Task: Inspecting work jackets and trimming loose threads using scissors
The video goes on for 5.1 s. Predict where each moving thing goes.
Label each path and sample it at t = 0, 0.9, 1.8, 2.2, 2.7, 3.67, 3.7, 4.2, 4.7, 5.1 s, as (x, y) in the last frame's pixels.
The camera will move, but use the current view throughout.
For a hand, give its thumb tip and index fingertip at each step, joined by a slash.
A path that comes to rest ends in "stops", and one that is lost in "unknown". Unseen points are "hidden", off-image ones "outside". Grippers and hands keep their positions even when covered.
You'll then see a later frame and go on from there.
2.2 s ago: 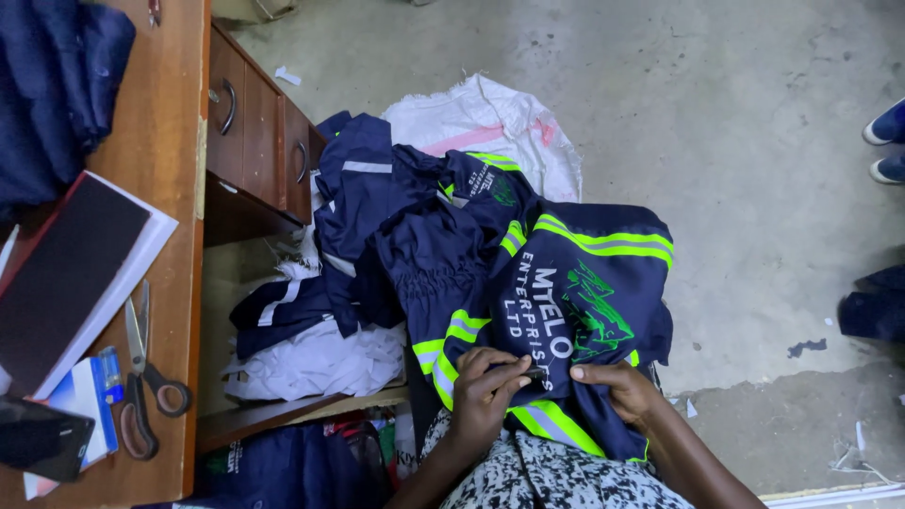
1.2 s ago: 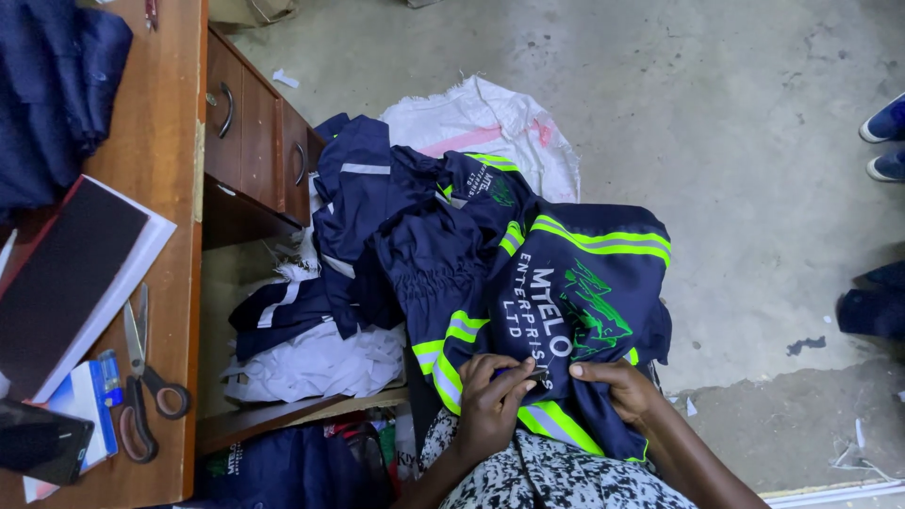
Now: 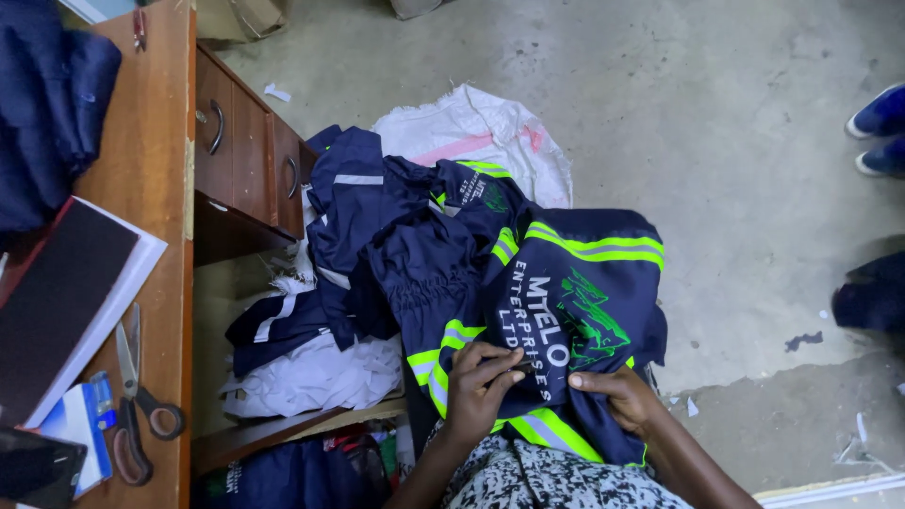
small thread snips: (522, 365) (533, 365) (508, 381) (516, 385) (509, 377) (509, 363) (511, 363) (512, 364) (506, 359) (500, 360)
left hand: (523, 373)/(521, 349) (533, 372)/(536, 350) (508, 389)/(509, 365) (518, 391)/(519, 367) (511, 383)/(508, 360) (509, 371)/(509, 346) (510, 371)/(510, 346) (513, 371)/(513, 350) (507, 365)/(507, 343) (503, 368)/(502, 347)
right hand: (570, 381)/(559, 355) (568, 380)/(561, 346) (579, 382)/(557, 369) (574, 382)/(554, 374) (574, 385)/(556, 375) (575, 385)/(557, 366) (575, 385)/(557, 365) (576, 388)/(561, 371) stops

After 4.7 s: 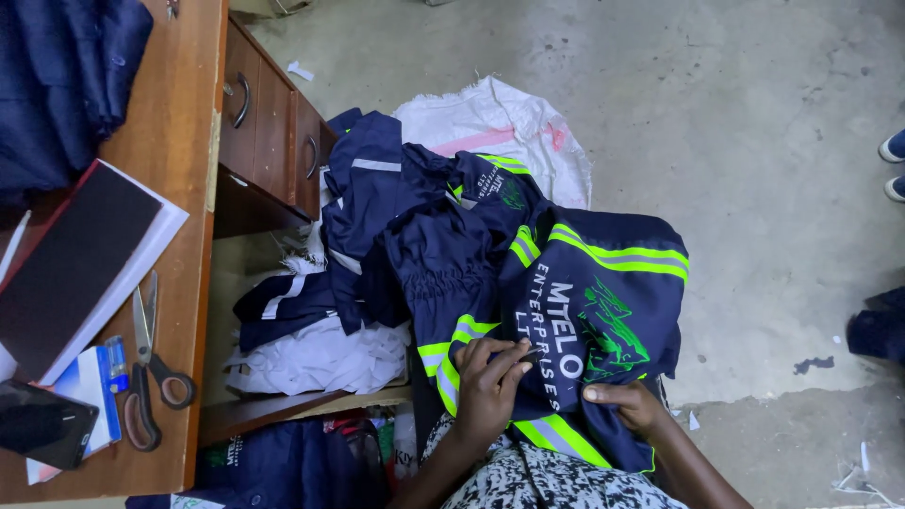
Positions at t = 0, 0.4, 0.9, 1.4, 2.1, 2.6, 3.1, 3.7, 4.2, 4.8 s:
small thread snips: (526, 356) (520, 357) (533, 370) (522, 365) (522, 355) (532, 354) (533, 349) (527, 348) (528, 338) (535, 332)
left hand: (527, 362)/(528, 340) (522, 365)/(523, 344) (533, 379)/(533, 355) (521, 371)/(520, 349) (526, 360)/(525, 338) (534, 356)/(537, 342) (534, 351)/(534, 336) (532, 347)/(537, 338) (531, 344)/(530, 320) (537, 338)/(538, 318)
right hand: (588, 392)/(579, 379) (590, 392)/(581, 374) (588, 392)/(576, 378) (589, 391)/(577, 376) (592, 393)/(575, 357) (596, 397)/(570, 364) (599, 402)/(577, 374) (600, 399)/(576, 366) (601, 398)/(579, 355) (589, 403)/(570, 360)

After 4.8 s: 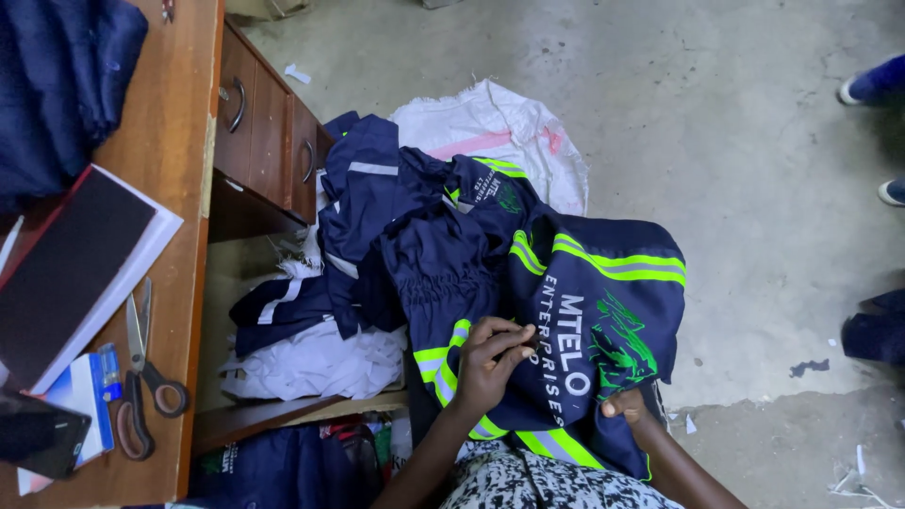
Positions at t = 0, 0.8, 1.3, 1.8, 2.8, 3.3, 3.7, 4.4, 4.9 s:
small thread snips: (530, 342) (525, 340) (526, 340) (529, 345) (581, 399) (549, 366) stops
left hand: (532, 347)/(533, 328) (523, 345)/(519, 327) (524, 344)/(521, 326) (532, 349)/(533, 332) (578, 402)/(589, 382) (550, 373)/(551, 349) stops
right hand: (585, 412)/(566, 368) (618, 443)/(596, 395) (578, 426)/(563, 381) (594, 411)/(575, 375) (604, 364)/(587, 333) (618, 343)/(599, 338) (624, 355)/(601, 338) (622, 359)/(601, 350) (623, 361)/(601, 346)

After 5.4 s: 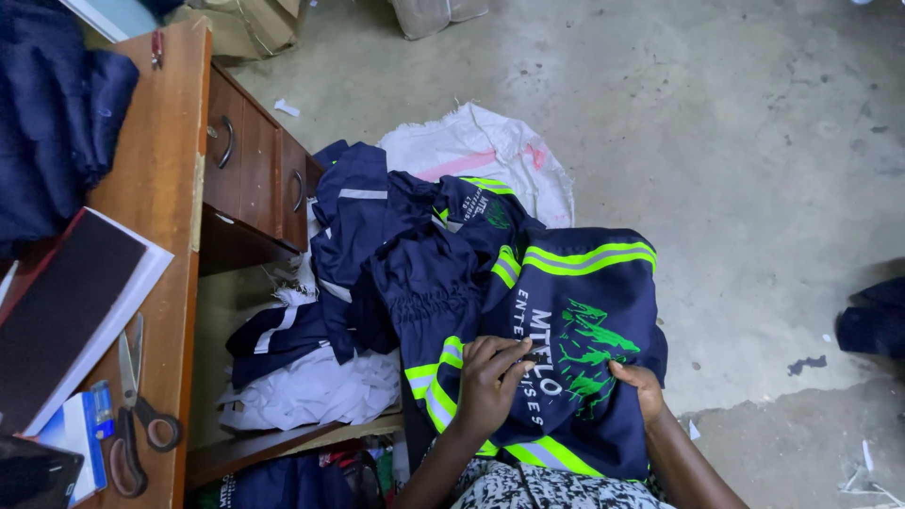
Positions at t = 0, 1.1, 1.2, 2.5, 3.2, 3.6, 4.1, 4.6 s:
navy work jacket with neon reflective stripes and logo: (542, 348) (543, 348) (544, 349) (563, 350) (564, 353) stops
small thread snips: (529, 356) (534, 350) (537, 352) (500, 371) (501, 366) (509, 366) (509, 366) (502, 357)
left hand: (529, 363)/(530, 342) (533, 357)/(536, 339) (536, 356)/(540, 340) (504, 380)/(505, 359) (504, 372)/(502, 354) (511, 368)/(511, 359) (510, 368)/(512, 356) (501, 364)/(500, 345)
right hand: (611, 366)/(586, 352) (609, 368)/(589, 357) (611, 369)/(591, 354) (578, 382)/(564, 370) (576, 390)/(566, 379) (579, 389)/(571, 382) stops

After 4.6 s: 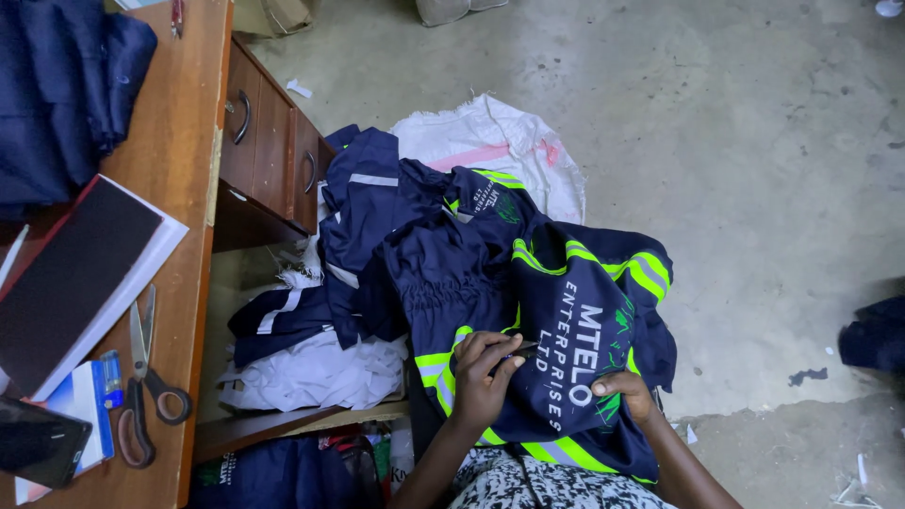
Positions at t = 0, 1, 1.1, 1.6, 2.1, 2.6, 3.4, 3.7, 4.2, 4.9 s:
small thread snips: (522, 349) (530, 338) (532, 341) (549, 342) (549, 345) (550, 340) (549, 336) (546, 329) (563, 330) (560, 325)
left hand: (520, 356)/(520, 338) (529, 344)/(530, 329) (529, 343)/(533, 332) (547, 348)/(551, 331) (548, 350)/(552, 333) (549, 345)/(549, 328) (549, 337)/(554, 325) (545, 335)/(548, 316) (560, 337)/(565, 320) (558, 330)/(562, 313)

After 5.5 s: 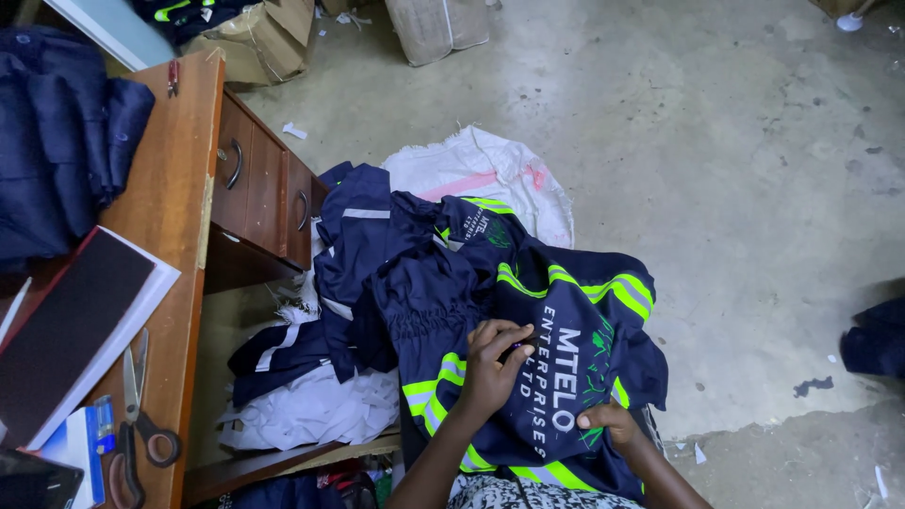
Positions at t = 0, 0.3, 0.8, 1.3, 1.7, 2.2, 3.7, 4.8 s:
navy work jacket with neon reflective stripes and logo: (566, 375) (565, 376) (553, 373) (557, 370) (557, 373) (556, 376) (552, 382) (547, 379)
small thread snips: (530, 341) (538, 339) (537, 344) (525, 336) (524, 330) (523, 324) (528, 323) (493, 309)
left hand: (529, 346)/(531, 327) (537, 346)/(541, 328) (538, 348)/(540, 332) (525, 340)/(525, 325) (523, 334)/(524, 319) (523, 330)/(524, 311) (525, 328)/(527, 311) (491, 312)/(497, 300)
right hand: (579, 421)/(574, 405) (576, 421)/(561, 384) (588, 336)/(568, 330) (596, 351)/(571, 344) (601, 360)/(567, 347) (602, 364)/(570, 347) (597, 372)/(566, 365) (605, 392)/(578, 381)

